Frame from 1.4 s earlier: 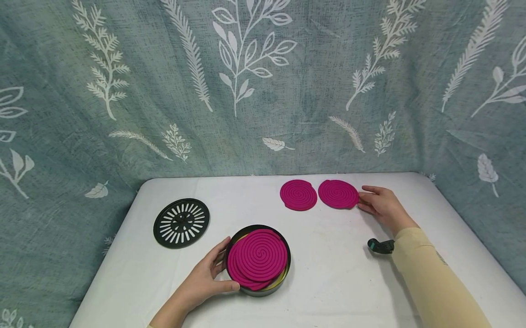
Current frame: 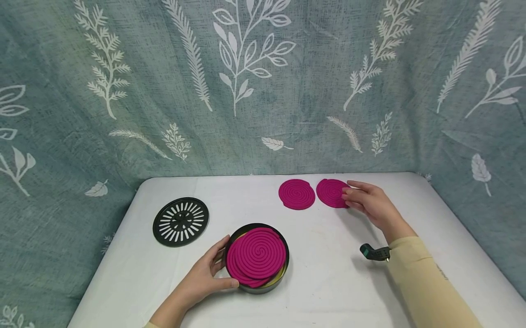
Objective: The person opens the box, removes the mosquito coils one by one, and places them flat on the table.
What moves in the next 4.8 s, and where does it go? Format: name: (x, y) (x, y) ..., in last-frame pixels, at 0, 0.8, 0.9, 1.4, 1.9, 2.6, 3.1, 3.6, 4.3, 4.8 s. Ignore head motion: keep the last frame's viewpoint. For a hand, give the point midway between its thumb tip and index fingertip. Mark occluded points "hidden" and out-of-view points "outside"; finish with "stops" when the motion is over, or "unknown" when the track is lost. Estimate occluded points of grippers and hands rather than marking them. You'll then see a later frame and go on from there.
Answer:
right hand: (351, 186) (322, 192) (318, 194) (297, 203) (276, 211) (252, 215) (248, 217) (253, 217) (253, 219) (249, 220)

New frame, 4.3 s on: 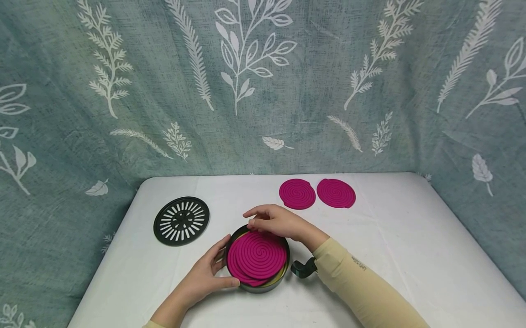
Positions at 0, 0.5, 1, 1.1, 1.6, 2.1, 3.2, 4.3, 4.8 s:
right hand: (254, 218) (250, 219) (252, 218) (253, 218) (256, 217) (255, 217) (257, 216) (275, 231) (278, 236)

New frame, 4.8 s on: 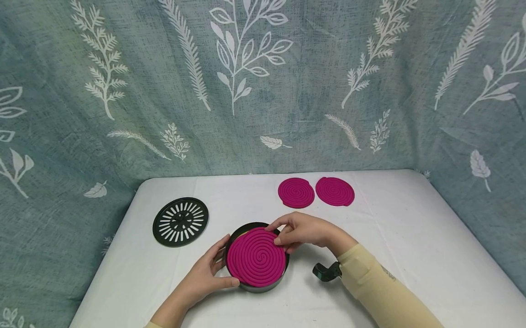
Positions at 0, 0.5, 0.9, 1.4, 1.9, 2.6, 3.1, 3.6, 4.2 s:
magenta spiral mosquito coil: (259, 256) (259, 255) (260, 254) (270, 241) (288, 228) (317, 212) (334, 202) (351, 196) (367, 190)
right hand: (277, 235) (278, 235) (281, 232) (293, 225) (310, 215) (340, 204) (356, 198) (372, 193) (389, 189)

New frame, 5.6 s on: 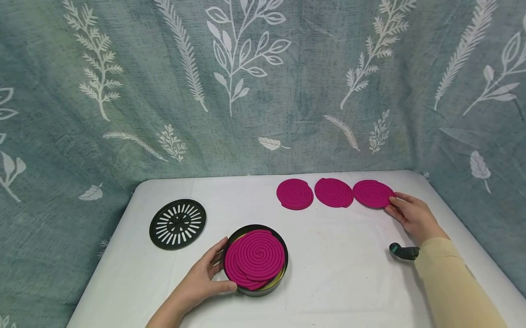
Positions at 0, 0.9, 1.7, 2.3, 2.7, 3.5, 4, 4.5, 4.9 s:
right hand: (393, 194) (402, 196) (405, 196) (406, 203) (391, 209) (358, 214) (330, 214) (303, 214) (283, 216)

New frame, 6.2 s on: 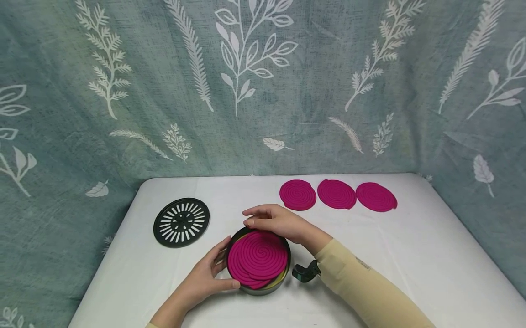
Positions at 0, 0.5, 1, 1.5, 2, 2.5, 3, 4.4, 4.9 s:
right hand: (252, 216) (258, 224) (257, 223) (260, 221) (261, 221) (264, 218) (265, 216) (274, 231) (275, 238)

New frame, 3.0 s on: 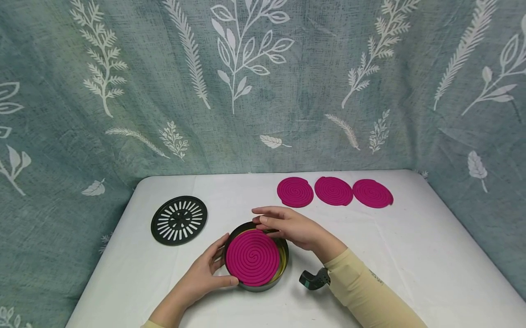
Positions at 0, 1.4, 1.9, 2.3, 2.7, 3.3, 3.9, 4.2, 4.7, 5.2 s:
magenta spiral mosquito coil: (253, 256) (255, 256) (255, 256) (255, 256) (256, 255) (263, 244) (272, 240) (276, 237) (287, 232) (296, 227)
right hand: (263, 213) (271, 228) (273, 235) (273, 238) (274, 235) (283, 227) (293, 225) (297, 224) (309, 219) (317, 217)

